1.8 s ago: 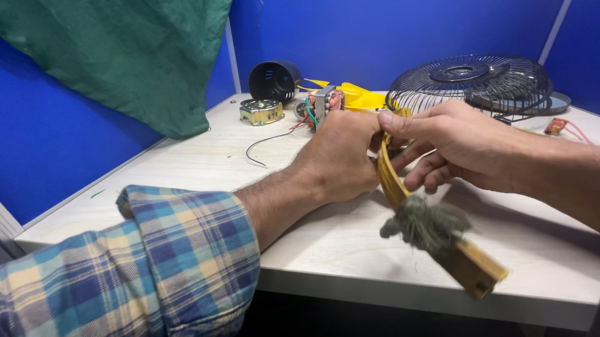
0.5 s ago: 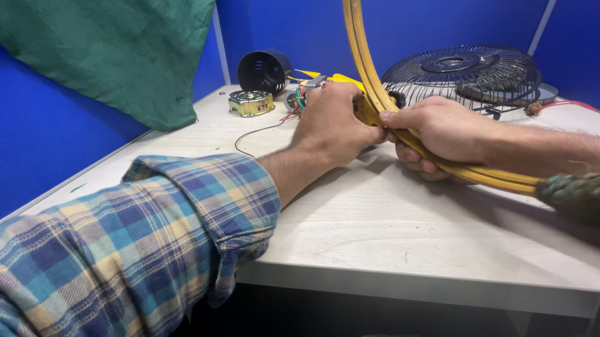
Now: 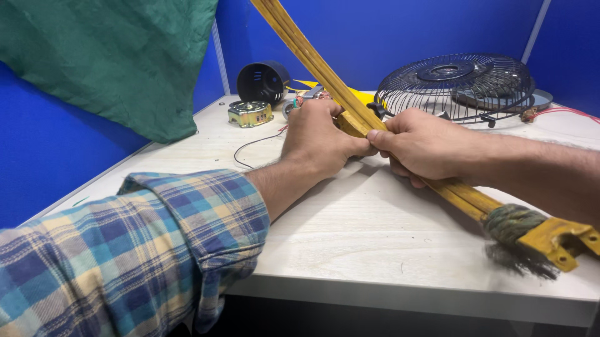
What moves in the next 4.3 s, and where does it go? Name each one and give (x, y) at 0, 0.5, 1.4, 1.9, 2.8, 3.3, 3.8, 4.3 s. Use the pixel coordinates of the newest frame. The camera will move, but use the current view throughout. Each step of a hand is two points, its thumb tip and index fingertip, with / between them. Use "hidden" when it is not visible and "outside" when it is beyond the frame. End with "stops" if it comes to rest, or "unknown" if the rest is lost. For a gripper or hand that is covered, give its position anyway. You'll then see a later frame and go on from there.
curved yellow fan bracket: (377, 131) (372, 123) (358, 122) (346, 126) (365, 152) (339, 175) stops
yellow clamp block with black knob: (351, 124) (351, 130) (347, 130) (328, 129) (321, 132) (356, 98) (359, 107) (358, 108)
left hand: (369, 145)/(357, 122) (372, 153)/(353, 133) (341, 103)/(325, 111) (320, 103)/(318, 110) (306, 139)/(321, 120) (357, 113)/(359, 85) (355, 124)/(353, 107) (331, 83)/(348, 117)
right hand: (367, 133)/(391, 165) (366, 129)/(385, 158) (357, 140)/(379, 145) (339, 148)/(362, 138) (369, 168)/(384, 166) (376, 112)/(360, 85) (366, 134)/(361, 103) (386, 111)/(393, 104)

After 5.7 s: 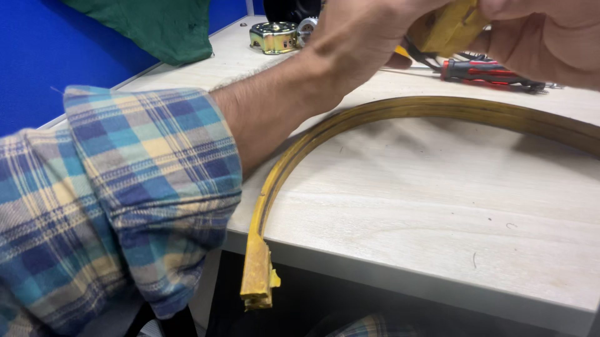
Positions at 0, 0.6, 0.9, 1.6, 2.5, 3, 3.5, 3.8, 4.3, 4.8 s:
yellow clamp block with black knob: (448, 26) (357, 32) (312, 18) (327, 29) (336, 43) (324, 30) (311, 44) (323, 46) (315, 51) (365, 5)
red and black screwdriver: (461, 71) (460, 56) (459, 47) (456, 20) (460, 48) outside (461, 15) (465, 48) (457, 23) (477, 29)
left hand: outside/(437, 4) outside/(383, 9) outside outside outside/(341, 13) outside/(337, 5) (317, 6)/(345, 25) outside/(348, 20) (327, 8)/(354, 29) outside
right hand: (475, 4)/(438, 2) (476, 66)/(489, 51) (477, 6)/(472, 10) (497, 8)/(479, 19) (479, 55)/(457, 57) outside/(474, 15) (493, 22)/(486, 45) (475, 47)/(457, 63) (472, 46)/(453, 19) (483, 50)/(470, 37)

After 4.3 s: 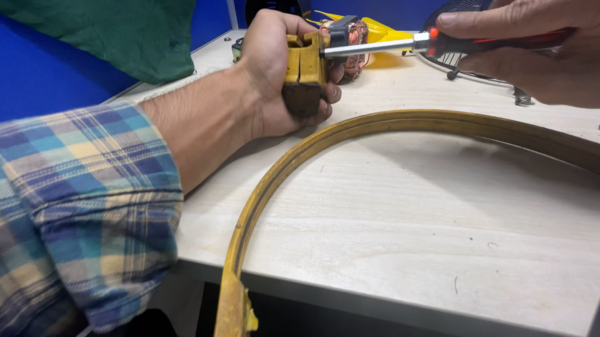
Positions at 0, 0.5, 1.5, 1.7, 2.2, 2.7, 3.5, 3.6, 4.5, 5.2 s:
yellow clamp block with black knob: (306, 71) (354, 26) (307, 37) (299, 40) (317, 29) (320, 70) (327, 51) (329, 50) (390, 26) (469, 16)
red and black screwdriver: (445, 42) (464, 48) (460, 43) (444, 43) (449, 42) (451, 56) (452, 51) (453, 50) (465, 88) (465, 88)
left hand: (316, 30)/(344, 49) outside/(362, 8) outside/(318, 18) (306, 5)/(317, 23) outside/(312, 14) (301, 19)/(315, 41) (303, 16)/(318, 36) (303, 19)/(321, 44) (395, 20)/(382, 7) (443, 1)/outside
right hand: (462, 64)/(442, 37) (474, 65)/(461, 52) (473, 50)/(468, 76) (463, 65)/(455, 69) (469, 60)/(443, 50) (485, 52)/(464, 52) (479, 56)/(473, 45) (481, 58)/(477, 43) (462, 74)/(460, 51) (496, 6)/outside

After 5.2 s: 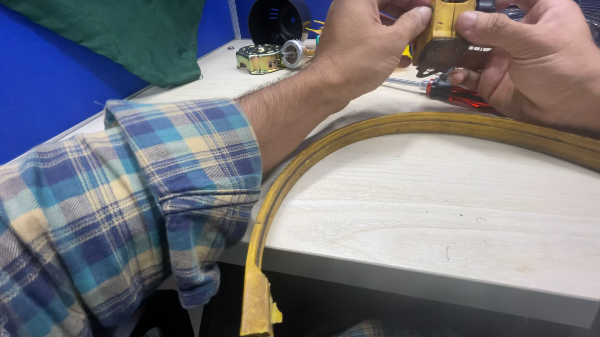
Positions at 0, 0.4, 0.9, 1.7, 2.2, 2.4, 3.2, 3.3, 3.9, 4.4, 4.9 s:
yellow clamp block with black knob: (445, 30) (447, 31) (452, 24) (456, 21) (458, 21) (458, 20) (456, 21) (458, 21) (453, 20) (452, 20) (437, 17)
left hand: (423, 16)/(422, 15) (431, 2)/(428, 12) (430, 5)/(427, 8) (430, 13)/(426, 19) (440, 1)/(431, 14) (436, 2)/(430, 15) outside/(427, 9) outside/(429, 5) (430, 2)/(422, 25) (430, 3)/(419, 32) (447, 26)/(439, 6)
right hand: (467, 21)/outside (470, 26)/(481, 30) (461, 30)/(462, 18) (458, 31)/outside (458, 35)/(453, 3) (455, 35)/(450, 8) (458, 41)/(467, 10) (460, 42)/(468, 11) (459, 46)/(465, 13) (456, 45)/(461, 14) (473, 19)/(485, 14)

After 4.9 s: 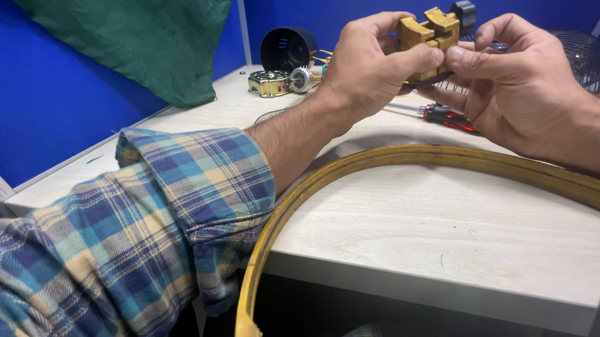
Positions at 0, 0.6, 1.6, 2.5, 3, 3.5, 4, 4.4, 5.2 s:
curved yellow fan bracket: (401, 154) (401, 154) (448, 75) (412, 103) (406, 122) (412, 121) (419, 112) (410, 117) (406, 111)
yellow clamp block with black knob: (429, 45) (425, 54) (391, 71) (384, 106) (390, 107) (393, 108) (392, 112) stops
left hand: (438, 53)/(431, 34) (424, 66)/(413, 35) (393, 80)/(380, 56) (396, 74)/(383, 79) (395, 52)/(398, 82) (398, 55)/(391, 80) (392, 59)/(399, 86) (397, 67)/(405, 89) (390, 65)/(395, 83)
right hand: (463, 47)/(473, 43) (454, 60)/(464, 44) (445, 57)/(433, 41) (401, 105)/(389, 92) (400, 120)/(399, 107) (390, 133)/(397, 73) (417, 105)/(398, 70) (434, 70)/(409, 91) (430, 81)/(401, 88)

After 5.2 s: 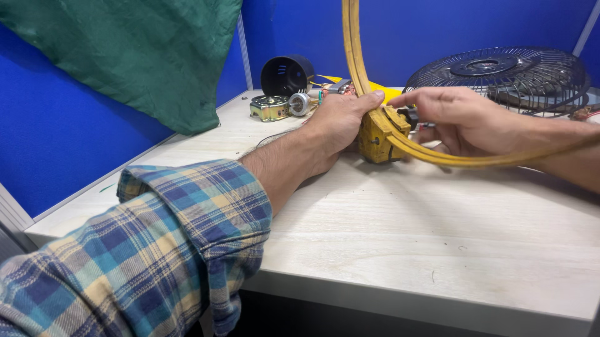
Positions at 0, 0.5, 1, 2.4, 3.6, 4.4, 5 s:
curved yellow fan bracket: (394, 136) (392, 140) (393, 139) (388, 137) (377, 122) stops
yellow clamp block with black knob: (382, 136) (381, 136) (381, 137) (383, 135) (370, 129) (369, 125) (374, 127)
left hand: (379, 92)/(385, 107) (377, 92)/(385, 109) (375, 95)/(382, 115) (373, 93)/(376, 120) (352, 72)/(376, 96) (339, 61)/(373, 89) (341, 57)/(386, 84)
right hand: (417, 106)/(392, 110) (416, 99)/(405, 132) (419, 115)/(400, 115) (417, 101)/(411, 135) (397, 105)/(383, 126) (398, 93)/(387, 132) (387, 79)/(374, 128)

